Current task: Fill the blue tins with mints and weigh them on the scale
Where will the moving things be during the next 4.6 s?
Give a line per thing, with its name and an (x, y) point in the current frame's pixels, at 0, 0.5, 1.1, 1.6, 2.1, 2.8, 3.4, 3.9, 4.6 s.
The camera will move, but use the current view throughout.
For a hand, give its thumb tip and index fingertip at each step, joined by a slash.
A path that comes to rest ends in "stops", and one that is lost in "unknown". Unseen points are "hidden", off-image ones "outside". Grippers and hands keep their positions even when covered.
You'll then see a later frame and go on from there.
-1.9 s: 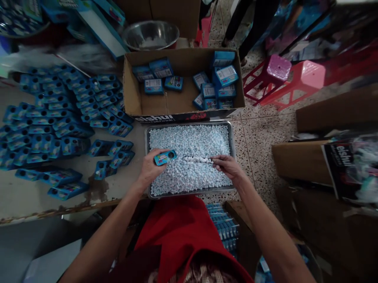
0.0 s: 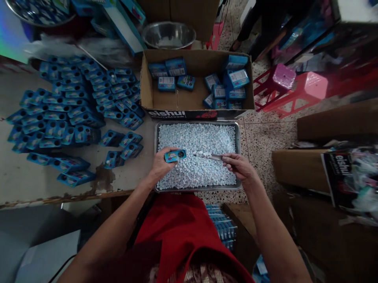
long narrow metal scoop: (210, 156) (202, 153) (190, 149) (221, 148) (206, 151) (206, 151) (218, 151) (218, 149) (210, 148)
blue mint tin: (175, 156) (168, 154) (166, 152) (135, 165) (129, 167) stops
blue mint tin: (186, 82) (186, 82) (186, 82) (186, 82) (186, 82) (189, 84) (169, 138) (185, 149) (184, 153)
left hand: (176, 162)/(179, 152) (168, 161)/(170, 150) (170, 156)/(171, 147) (143, 165)/(133, 160) (137, 161)/(125, 160) (191, 86)/(193, 81) (174, 132)/(161, 118) (199, 158)/(180, 138) (188, 159)/(181, 144)

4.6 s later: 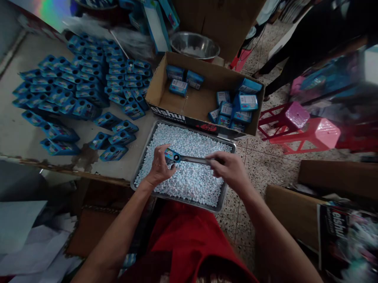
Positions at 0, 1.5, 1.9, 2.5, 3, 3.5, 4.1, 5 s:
long narrow metal scoop: (196, 160) (184, 156) (207, 160) (193, 163) (188, 157) (208, 167) (192, 164) (223, 176)
blue mint tin: (172, 156) (164, 158) (158, 157) (165, 159) (166, 160) (161, 161) (162, 161) (138, 124)
left hand: (173, 165)/(169, 146) (162, 161)/(163, 154) (162, 161)/(158, 153) (164, 163)/(167, 155) (163, 163)/(168, 156) (164, 166)/(161, 156) (164, 166)/(165, 157) (141, 128)/(135, 120)
right hand: (211, 162)/(206, 161) (194, 155)/(190, 155) (211, 161)/(211, 161) (206, 164)/(205, 163) (198, 156)/(197, 155) (215, 167)/(217, 166) (205, 164)/(204, 163) (234, 179)/(233, 180)

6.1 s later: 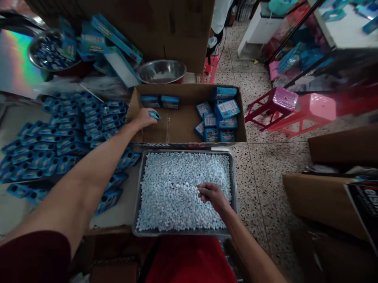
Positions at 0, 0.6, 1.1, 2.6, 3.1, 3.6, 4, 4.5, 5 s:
long narrow metal scoop: (185, 187) (178, 193) (175, 192) (175, 194) (190, 186) (193, 186) (182, 195) (172, 199) (211, 186)
blue mint tin: (153, 116) (147, 192) (154, 196) (154, 200) (152, 197) (147, 204) (157, 203) (156, 204) (160, 206)
left hand: (155, 119)/(153, 114) (148, 195)/(150, 187) (154, 200)/(160, 190) (156, 205)/(159, 194) (152, 203)/(154, 191) (153, 208)/(149, 197) (158, 208)/(159, 196) (156, 210)/(158, 198) (163, 210)/(160, 199)
right hand: (198, 189)/(197, 189) (193, 192)/(194, 189) (185, 190)/(188, 187) (188, 189)/(190, 186) (204, 185)/(205, 182) (199, 183)/(200, 182) (194, 191)/(195, 187) (180, 195)/(184, 191) (219, 187)/(222, 183)

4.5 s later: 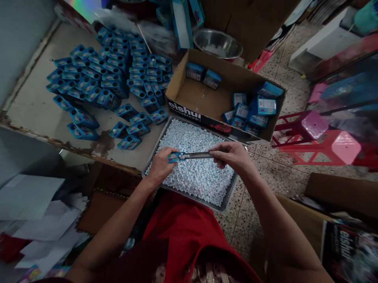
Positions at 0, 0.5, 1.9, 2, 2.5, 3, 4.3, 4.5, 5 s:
long narrow metal scoop: (198, 155) (225, 164) (224, 165) (228, 175) (200, 167) (202, 167) (199, 153) (196, 152) (212, 151)
blue mint tin: (175, 157) (179, 160) (149, 149) (141, 143) (148, 137) stops
blue mint tin: (194, 72) (194, 72) (194, 72) (194, 72) (194, 72) (200, 69) (175, 154) (172, 151) (172, 148)
left hand: (174, 162)/(179, 154) (181, 164)/(180, 155) (150, 152)/(146, 145) (144, 146)/(140, 140) (170, 95)/(173, 94) (195, 75)/(197, 67) (172, 147)/(173, 148) (167, 144)/(167, 144) (174, 153)/(173, 144)
right hand: (208, 153)/(209, 154) (233, 165)/(234, 165) (234, 168)/(235, 167) (238, 178)/(238, 178) (201, 163)/(200, 167) (205, 165)/(203, 168) (208, 155)/(203, 155) (208, 156)/(202, 155) (217, 151)/(216, 152)

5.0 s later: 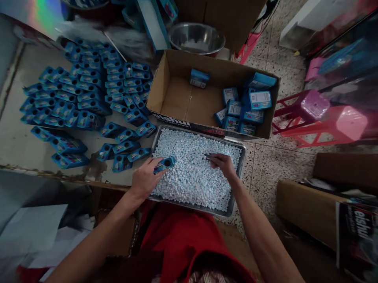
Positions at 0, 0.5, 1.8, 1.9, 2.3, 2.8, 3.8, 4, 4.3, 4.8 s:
long narrow metal scoop: (209, 157) (196, 165) (202, 171) (201, 171) (192, 176) (209, 168) (196, 170) (197, 167) (199, 167) (207, 163)
blue mint tin: (165, 164) (166, 169) (166, 179) (170, 178) (170, 178) (166, 175) (174, 172) (174, 171) (173, 171) (177, 163)
left hand: (168, 170)/(165, 160) (165, 174)/(164, 164) (169, 183)/(166, 174) (170, 183)/(168, 173) (169, 181)/(169, 172) (169, 179)/(166, 169) (173, 174)/(174, 168) (174, 174)/(176, 167) (174, 173)/(176, 164) (183, 166)/(180, 157)
right hand: (213, 158)/(213, 157) (211, 166)/(209, 164) (211, 170)/(210, 169) (213, 171)/(212, 170) (203, 172)/(203, 171) (223, 171)/(223, 168) (206, 167)/(206, 167) (211, 167)/(210, 166) (214, 167)/(213, 166) (224, 166)/(223, 164)

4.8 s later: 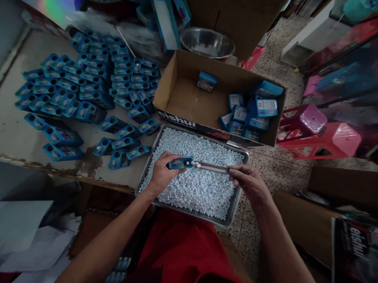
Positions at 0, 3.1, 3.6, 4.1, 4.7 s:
long narrow metal scoop: (212, 167) (201, 166) (206, 174) (201, 176) (200, 167)
blue mint tin: (239, 114) hidden (182, 109) (168, 157) (176, 157)
right hand: (231, 171)/(229, 169) (202, 167)/(200, 170) (220, 176)/(215, 176) (218, 181)/(214, 178) (213, 167)/(210, 168)

